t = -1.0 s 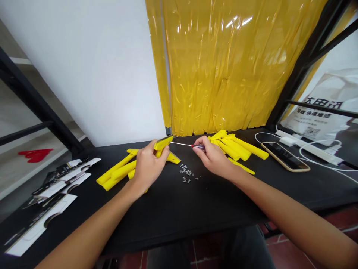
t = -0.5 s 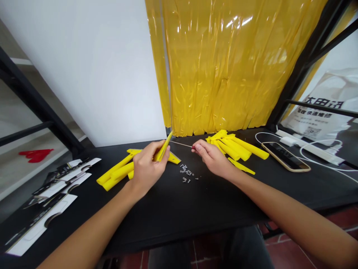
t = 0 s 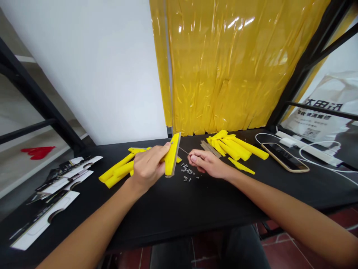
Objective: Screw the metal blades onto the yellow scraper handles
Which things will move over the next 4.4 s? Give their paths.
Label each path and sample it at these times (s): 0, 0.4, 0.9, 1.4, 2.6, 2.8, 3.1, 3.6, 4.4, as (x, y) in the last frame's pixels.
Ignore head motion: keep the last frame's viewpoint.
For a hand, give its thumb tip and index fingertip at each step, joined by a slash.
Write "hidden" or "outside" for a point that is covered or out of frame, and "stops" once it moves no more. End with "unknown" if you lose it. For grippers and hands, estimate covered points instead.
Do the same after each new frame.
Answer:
small screwdriver: (189, 154) (188, 150) (189, 151) (190, 154) (198, 149) (207, 142) (194, 160) (193, 160) (193, 152)
yellow scraper handle: (167, 156) (162, 154) (162, 152) (150, 151) (159, 155) (169, 158) (172, 161) stops
left hand: (167, 153)/(171, 146) (170, 150)/(171, 144) (170, 150)/(172, 144) (163, 140)/(163, 147) (173, 150)/(170, 152) (176, 158)/(178, 156) (180, 160)/(179, 159) (179, 162)/(180, 161) (179, 161)/(183, 160)
right hand: (190, 158)/(191, 165) (191, 155)/(190, 156) (193, 150)/(194, 158) (192, 159)/(193, 164) (197, 158)/(197, 158) (198, 150)/(198, 150) (190, 164)/(186, 164) (188, 164)/(187, 165) (187, 159)/(192, 149)

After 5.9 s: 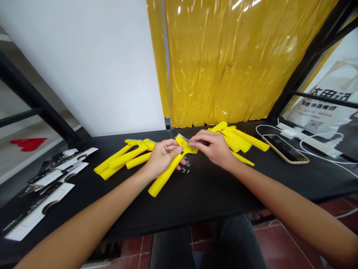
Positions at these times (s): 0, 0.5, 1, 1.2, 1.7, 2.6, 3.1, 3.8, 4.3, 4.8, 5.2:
small screwdriver: (197, 142) (193, 143) (194, 137) (193, 131) (192, 143) (189, 138) stops
yellow scraper handle: (172, 164) (173, 170) (173, 170) (170, 166) (166, 162) (157, 157) (158, 154) (158, 152) (158, 149) (159, 148) (160, 146)
left hand: (187, 149)/(183, 149) (190, 152)/(188, 152) (190, 153)/(189, 152) (185, 146)/(182, 148) (179, 144)/(175, 145) (169, 140)/(170, 138) (168, 141)/(169, 138) (168, 141)/(167, 136) (167, 140)/(169, 131) stops
right hand: (191, 144)/(189, 145) (188, 147)/(188, 149) (186, 147)/(190, 141) (196, 137)/(189, 134) (193, 146)/(184, 142) (195, 141)/(191, 136) (195, 138)/(195, 146) (193, 141)/(193, 143) (193, 140)/(190, 149) (194, 137)/(194, 144) (193, 137)/(192, 145)

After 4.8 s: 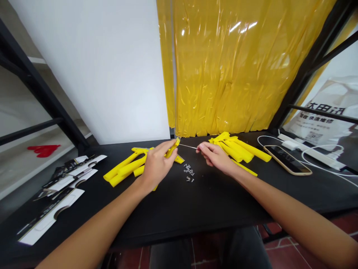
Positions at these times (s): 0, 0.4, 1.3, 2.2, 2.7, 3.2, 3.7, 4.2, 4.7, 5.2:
small screwdriver: (196, 148) (195, 149) (195, 150) (196, 150) (195, 152) (195, 155) (225, 131) (220, 135) (216, 139) (211, 143)
yellow scraper handle: (167, 156) (168, 154) (167, 152) (168, 153) (170, 153) (169, 154) (147, 154) (139, 162) (137, 166) (137, 166)
yellow scraper handle: hidden hidden hidden hidden hidden hidden hidden (249, 148) (210, 145) (175, 160)
left hand: (176, 150)/(178, 141) (175, 149)/(178, 140) (175, 148)/(177, 139) (175, 149)/(179, 141) (176, 151)/(180, 141) (175, 151)/(181, 143) (156, 145)/(155, 148) (154, 151)/(148, 155) (186, 152)/(186, 155) (177, 143)/(179, 150)
right hand: (200, 147)/(199, 153) (198, 147)/(197, 154) (197, 153)/(197, 156) (198, 153)/(198, 158) (195, 156)/(198, 162) (196, 154)/(204, 164) (221, 135)/(224, 137) (240, 144)/(244, 143) (209, 137)/(204, 146) (205, 146)/(204, 152)

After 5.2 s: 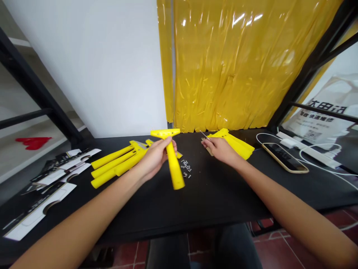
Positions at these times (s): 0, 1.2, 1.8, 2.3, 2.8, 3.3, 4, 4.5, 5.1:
small screwdriver: (209, 139) (194, 143) (191, 151) (213, 136) (244, 136) (241, 161) (239, 155) (196, 140) (194, 141)
yellow scraper handle: (171, 155) (162, 165) (159, 171) (155, 166) (155, 165) (155, 166) (156, 167) (160, 172) (160, 176)
metal scraper blade: hidden (181, 145) (181, 151) (172, 145) (170, 142) (172, 142) (174, 143) (181, 149) (182, 154)
yellow plastic clamp plate: (244, 166) (244, 166) (244, 166) (244, 166) (244, 166) (242, 167) (239, 165) (185, 138) (190, 148)
left hand: (174, 138)/(176, 145) (181, 149)/(179, 155) (185, 154)/(176, 165) (176, 146)/(169, 156) (173, 142)/(168, 151) (175, 143)/(170, 153) (176, 143)/(172, 152) (181, 150)/(176, 160) (184, 155)/(179, 166)
right hand: (203, 142)/(201, 148) (184, 149)/(186, 149) (183, 156)/(187, 157) (206, 141)/(206, 143) (238, 144)/(239, 143) (234, 165)/(241, 165) (235, 157)/(241, 162) (186, 142)/(187, 129) (188, 140)/(185, 149)

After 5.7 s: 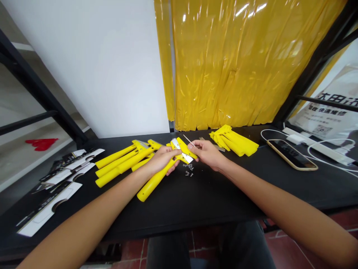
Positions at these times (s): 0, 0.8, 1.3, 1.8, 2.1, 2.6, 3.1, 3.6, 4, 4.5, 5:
small screwdriver: (193, 145) (189, 150) (189, 148) (190, 146) (191, 146) (195, 141) (193, 156) (199, 138) (189, 152) (190, 144) (188, 146)
yellow scraper handle: (162, 173) (161, 175) (159, 172) (161, 166) (161, 167) (159, 164) (156, 162) (159, 168) (160, 175) (161, 177) (160, 173)
metal scraper blade: (182, 152) (184, 152) (185, 151) (186, 152) (186, 151) (182, 145) (178, 144) (186, 151) (191, 162) stops
yellow plastic clamp plate: (187, 149) (183, 154) (183, 154) (184, 154) (184, 153) (180, 147) (175, 146) (182, 153) (186, 158) stops
left hand: (183, 150)/(177, 164) (184, 151)/(178, 165) (185, 156)/(177, 163) (186, 158)/(177, 161) (184, 153)/(177, 159) (181, 147)/(175, 155) (177, 145)/(171, 153) (183, 152)/(176, 158) (187, 158)/(181, 164) (187, 160)/(180, 167) (186, 160)/(178, 168)
right hand: (184, 148)/(188, 151) (181, 154)/(186, 154) (182, 153)/(186, 158) (181, 158)/(184, 156) (182, 158)/(185, 155) (187, 142)/(192, 154) (193, 167)/(191, 166) (190, 146)/(188, 145) (185, 153)/(182, 154) (181, 156)/(183, 148) (181, 158)/(187, 159)

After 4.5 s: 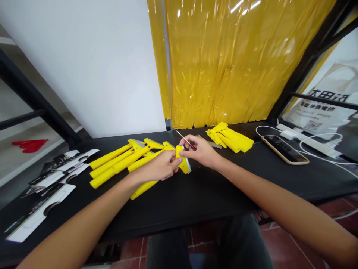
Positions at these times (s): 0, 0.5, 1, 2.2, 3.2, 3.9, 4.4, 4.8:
small screwdriver: (187, 142) (185, 144) (188, 143) (190, 154) (186, 143) (186, 134) (184, 139) (185, 141)
yellow scraper handle: (158, 176) (157, 172) (160, 168) (147, 157) (162, 167) (155, 159) stops
metal scraper blade: (187, 161) (186, 159) (187, 160) (160, 130) (174, 136) (162, 130) stops
yellow plastic clamp plate: (182, 158) (181, 157) (182, 158) (159, 135) (173, 141) (161, 134) stops
left hand: (184, 158)/(177, 165) (183, 158)/(175, 166) (184, 158)/(176, 165) (167, 138)/(163, 147) (181, 149)/(178, 157) (168, 140)/(168, 145) (168, 141)/(167, 146) (168, 143)/(165, 150)
right hand: (178, 154)/(180, 145) (178, 155)/(184, 156) (178, 156)/(184, 155) (187, 161)/(183, 158) (182, 146)/(182, 148) (190, 140)/(181, 134) (189, 144)/(179, 139) (190, 145)/(179, 141)

